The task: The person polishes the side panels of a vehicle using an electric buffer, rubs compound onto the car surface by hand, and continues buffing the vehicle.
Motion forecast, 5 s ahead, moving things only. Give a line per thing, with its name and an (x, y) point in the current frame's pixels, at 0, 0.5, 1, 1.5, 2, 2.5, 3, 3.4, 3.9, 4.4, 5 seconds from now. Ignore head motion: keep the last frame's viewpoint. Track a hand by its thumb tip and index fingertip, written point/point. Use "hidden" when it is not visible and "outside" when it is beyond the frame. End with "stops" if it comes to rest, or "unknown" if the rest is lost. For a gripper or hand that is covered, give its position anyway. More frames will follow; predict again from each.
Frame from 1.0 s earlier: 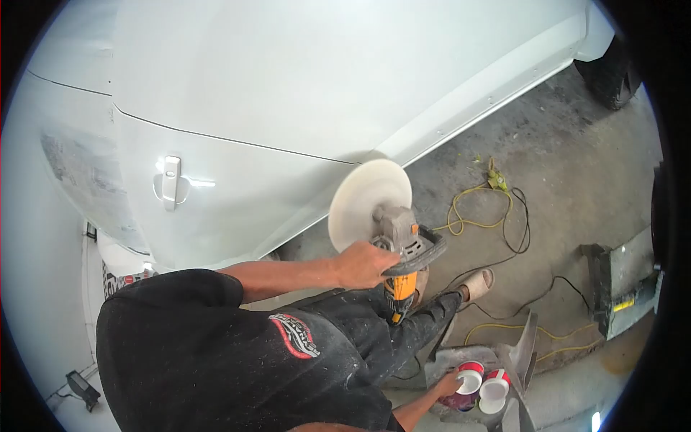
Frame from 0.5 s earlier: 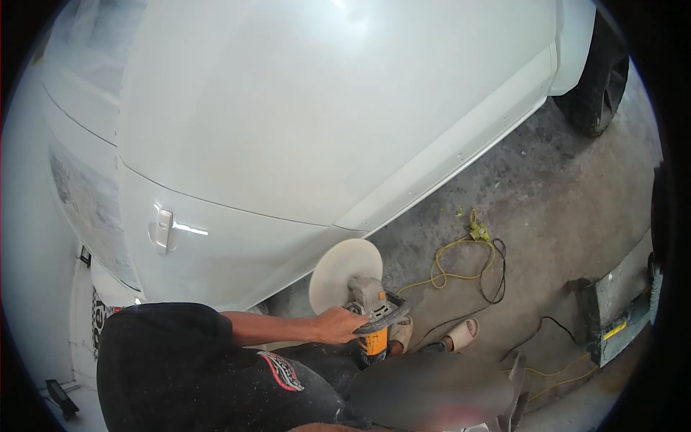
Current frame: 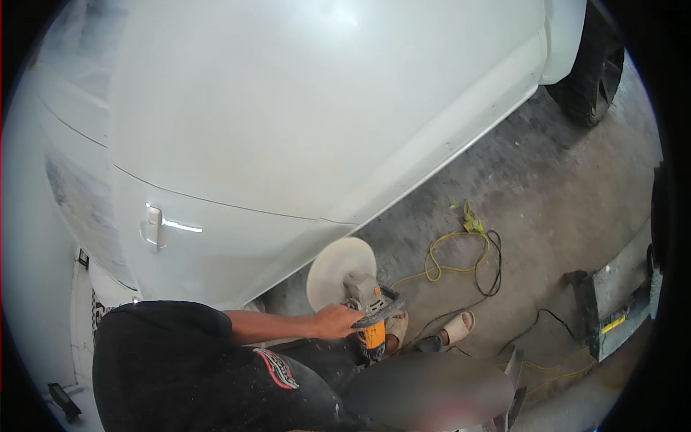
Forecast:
orange electric buffer with white wool pad: (362, 299) (343, 303) (331, 309) (375, 292) (406, 271) (443, 274) (450, 244) (469, 244) (473, 237) (484, 247) (525, 236)
left hand: (359, 331)/(359, 319) (357, 332)/(355, 321) (354, 330)/(348, 322) (380, 318)/(376, 309) (407, 297)/(409, 284) (465, 280)/(479, 252) (478, 212)/(476, 210) (512, 224)/(512, 219) (474, 228)/(480, 218) (479, 218)/(487, 221) (538, 228)/(550, 218)
right hand: (436, 410)/(435, 416) (441, 413)/(442, 413) (442, 410)/(440, 410) (437, 416)/(442, 419) (417, 420)/(422, 421) (413, 427)/(417, 428) outside (409, 414)/(412, 414) (415, 429)/(422, 429) outside (431, 418)/(425, 417)

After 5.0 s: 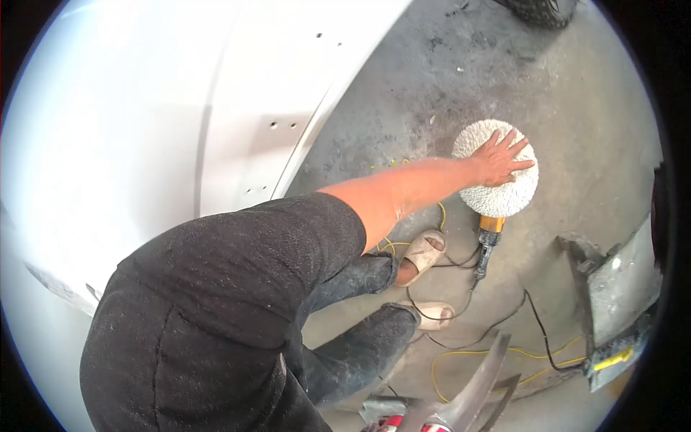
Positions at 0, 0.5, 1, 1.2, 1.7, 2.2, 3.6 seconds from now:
orange electric buffer with white wool pad: (493, 194) (495, 173) stops
left hand: (515, 180)/(532, 164) (318, 266)/(331, 256) (293, 268)/(304, 261) (292, 265)/(302, 259) (279, 270)/(291, 257) (268, 281)/(281, 268) (208, 252)/(229, 246)
right hand: (387, 422)/(384, 417) (341, 313)/(366, 273) (104, 53)/outside (75, 107)/(108, 40) (39, 150)/(48, 68) unknown

